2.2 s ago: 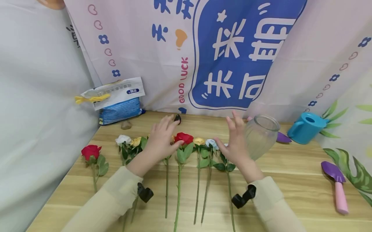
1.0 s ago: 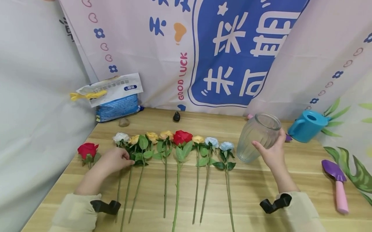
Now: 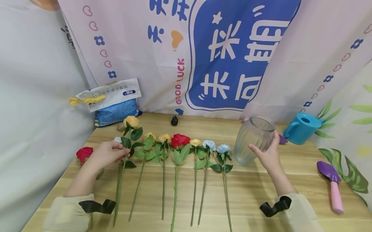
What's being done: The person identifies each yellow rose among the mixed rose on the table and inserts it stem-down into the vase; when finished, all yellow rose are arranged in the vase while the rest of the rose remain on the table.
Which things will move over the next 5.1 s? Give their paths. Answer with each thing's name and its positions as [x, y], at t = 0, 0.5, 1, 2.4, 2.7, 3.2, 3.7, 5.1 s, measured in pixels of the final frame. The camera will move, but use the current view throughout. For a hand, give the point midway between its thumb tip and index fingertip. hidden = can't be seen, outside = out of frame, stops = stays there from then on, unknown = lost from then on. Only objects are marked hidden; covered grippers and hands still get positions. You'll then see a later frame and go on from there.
yellow rose: [127, 144] [146, 103] [184, 65] [255, 87] [256, 97] [257, 106] [259, 110] [259, 110]
left hand: [125, 152] [144, 114] [183, 76] [251, 98] [252, 108] [251, 111] [231, 109] [136, 163]

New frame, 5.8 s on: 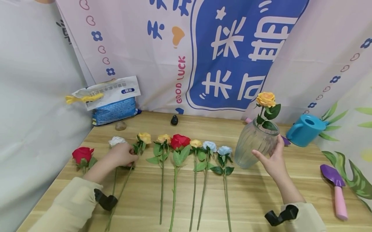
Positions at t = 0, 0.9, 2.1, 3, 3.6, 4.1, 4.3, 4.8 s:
yellow rose: [137, 156] [163, 112] [255, 55] [259, 105] [270, 116] stops
left hand: [130, 158] [155, 109] [252, 64] [251, 114] [243, 102] [217, 111] [176, 124] [155, 167]

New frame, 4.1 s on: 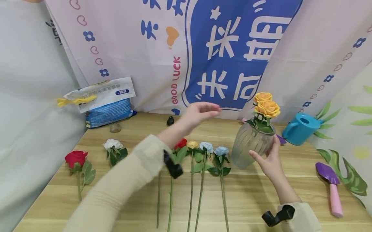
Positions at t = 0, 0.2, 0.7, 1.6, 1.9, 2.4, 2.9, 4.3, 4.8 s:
yellow rose: [159, 180] [159, 180] [159, 180] [154, 160] [162, 140] [205, 92] [241, 82] [252, 108] [256, 107]
left hand: [213, 112] [172, 126] [151, 169] [153, 158] [162, 143] [208, 96] [242, 86] [243, 106] [249, 106]

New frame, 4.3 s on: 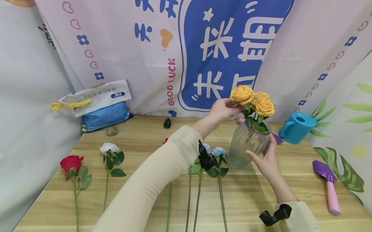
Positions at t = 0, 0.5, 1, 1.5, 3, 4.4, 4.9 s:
yellow rose: [190, 173] [190, 173] [190, 173] [190, 173] [188, 167] [202, 69] [228, 74]
left hand: [238, 107] [244, 106] [229, 112] [168, 133] [184, 166] [203, 72] [228, 75]

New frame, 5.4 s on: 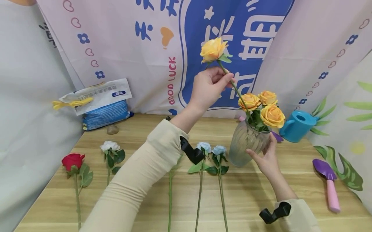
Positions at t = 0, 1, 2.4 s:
yellow rose: [228, 75] [247, 104] [251, 113]
left hand: [228, 77] [247, 112] [241, 112]

